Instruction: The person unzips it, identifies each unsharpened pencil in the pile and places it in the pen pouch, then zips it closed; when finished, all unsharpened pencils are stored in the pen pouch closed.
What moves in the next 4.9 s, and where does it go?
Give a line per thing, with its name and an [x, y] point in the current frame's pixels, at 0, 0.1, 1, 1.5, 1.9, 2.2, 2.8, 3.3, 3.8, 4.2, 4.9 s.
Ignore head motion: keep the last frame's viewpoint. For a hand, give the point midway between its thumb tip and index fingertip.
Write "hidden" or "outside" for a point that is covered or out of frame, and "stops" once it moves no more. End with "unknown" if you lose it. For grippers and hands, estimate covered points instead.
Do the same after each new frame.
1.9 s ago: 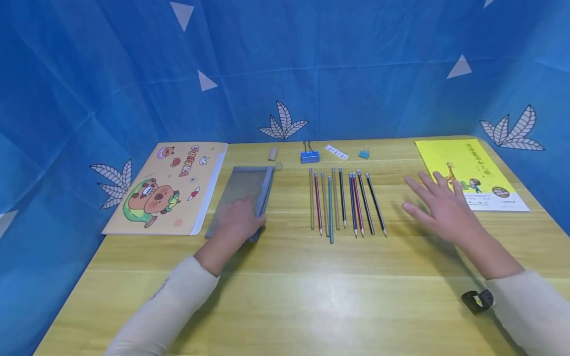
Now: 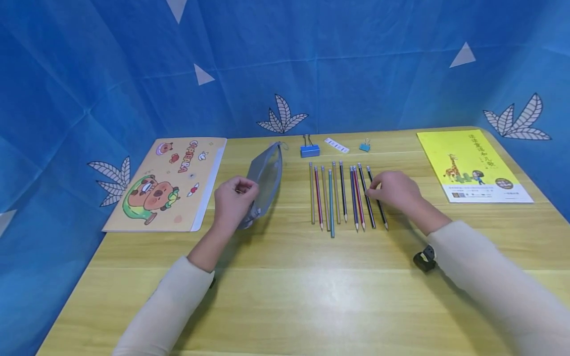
dark blue unsharpened pencil: [367, 197] [367, 197] [366, 196] [368, 191] [336, 192] [315, 191] [287, 189] [276, 184] hidden hidden hidden
right hand: [370, 191] [368, 192] [367, 198] [365, 189] [334, 186] [314, 186] [286, 183] [277, 176] [280, 173] [320, 170] [358, 185]

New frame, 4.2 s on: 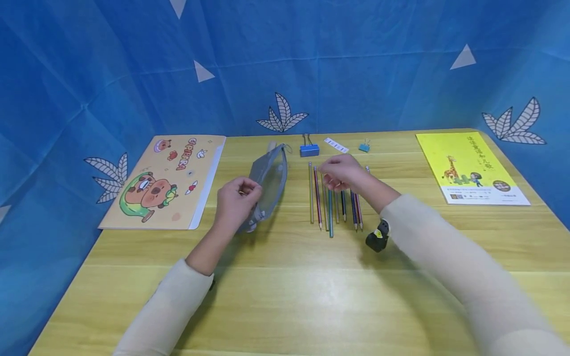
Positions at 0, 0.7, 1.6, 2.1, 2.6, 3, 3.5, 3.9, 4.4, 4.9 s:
yellow unsharpened pencil: [337, 195] [337, 195] [337, 195] [337, 195] [337, 192] [336, 191] [336, 190] [334, 186] [329, 182] [311, 188]
right hand: [320, 170] [358, 186] [339, 186] [340, 187] [339, 186] [336, 187] [334, 187] [335, 183] [329, 173] [310, 181]

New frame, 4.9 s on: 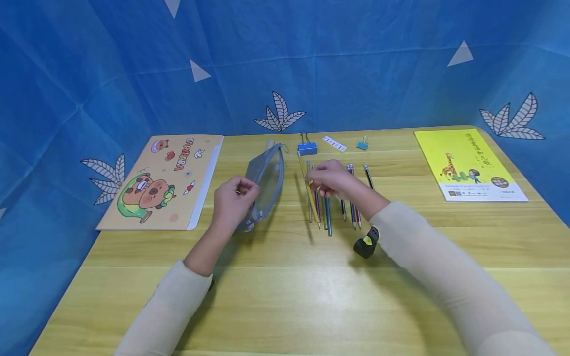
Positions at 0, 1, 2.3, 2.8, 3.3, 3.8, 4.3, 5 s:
yellow unsharpened pencil: [308, 187] [277, 181] hidden hidden hidden hidden hidden hidden
teal unsharpened pencil: [328, 205] [328, 205] [328, 205] [328, 201] [331, 201] [333, 202] [319, 196] [284, 193]
right hand: [308, 180] [281, 175] [329, 183] [331, 189] [330, 191] [330, 189] [316, 181] [281, 176]

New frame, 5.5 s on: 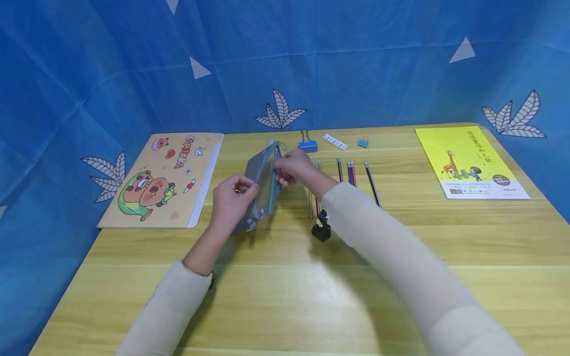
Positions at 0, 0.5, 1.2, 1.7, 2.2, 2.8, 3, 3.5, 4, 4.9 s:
yellow unsharpened pencil: [323, 196] [323, 196] [323, 196] [324, 196] [329, 196] [324, 191] [313, 191] [285, 191] [274, 184] hidden
right hand: [276, 168] [280, 167] [328, 177] [324, 187] [329, 190] [323, 183] [313, 181] [284, 180] [277, 173] [293, 170]

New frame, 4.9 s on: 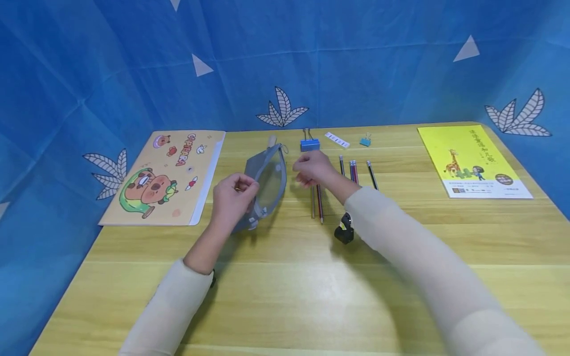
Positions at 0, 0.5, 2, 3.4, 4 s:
yellow unsharpened pencil: [313, 195] [312, 188] [298, 180] hidden hidden
right hand: [295, 168] [316, 178] [299, 172] [272, 175] [300, 171]

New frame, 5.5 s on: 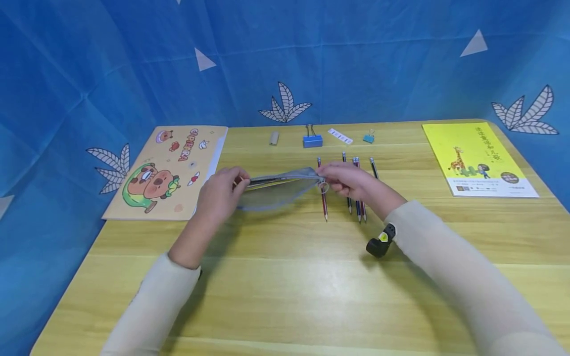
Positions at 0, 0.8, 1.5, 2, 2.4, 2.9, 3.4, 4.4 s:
gray mesh zipper pen pouch: [274, 190] [258, 188] [255, 186] [257, 185] [265, 186] stops
left hand: [252, 181] [315, 200] [305, 191] [287, 196] [263, 195] [241, 194] [226, 193] [204, 191]
right hand: [319, 174] [313, 182] [311, 185] [306, 188] [313, 183] [316, 183] stops

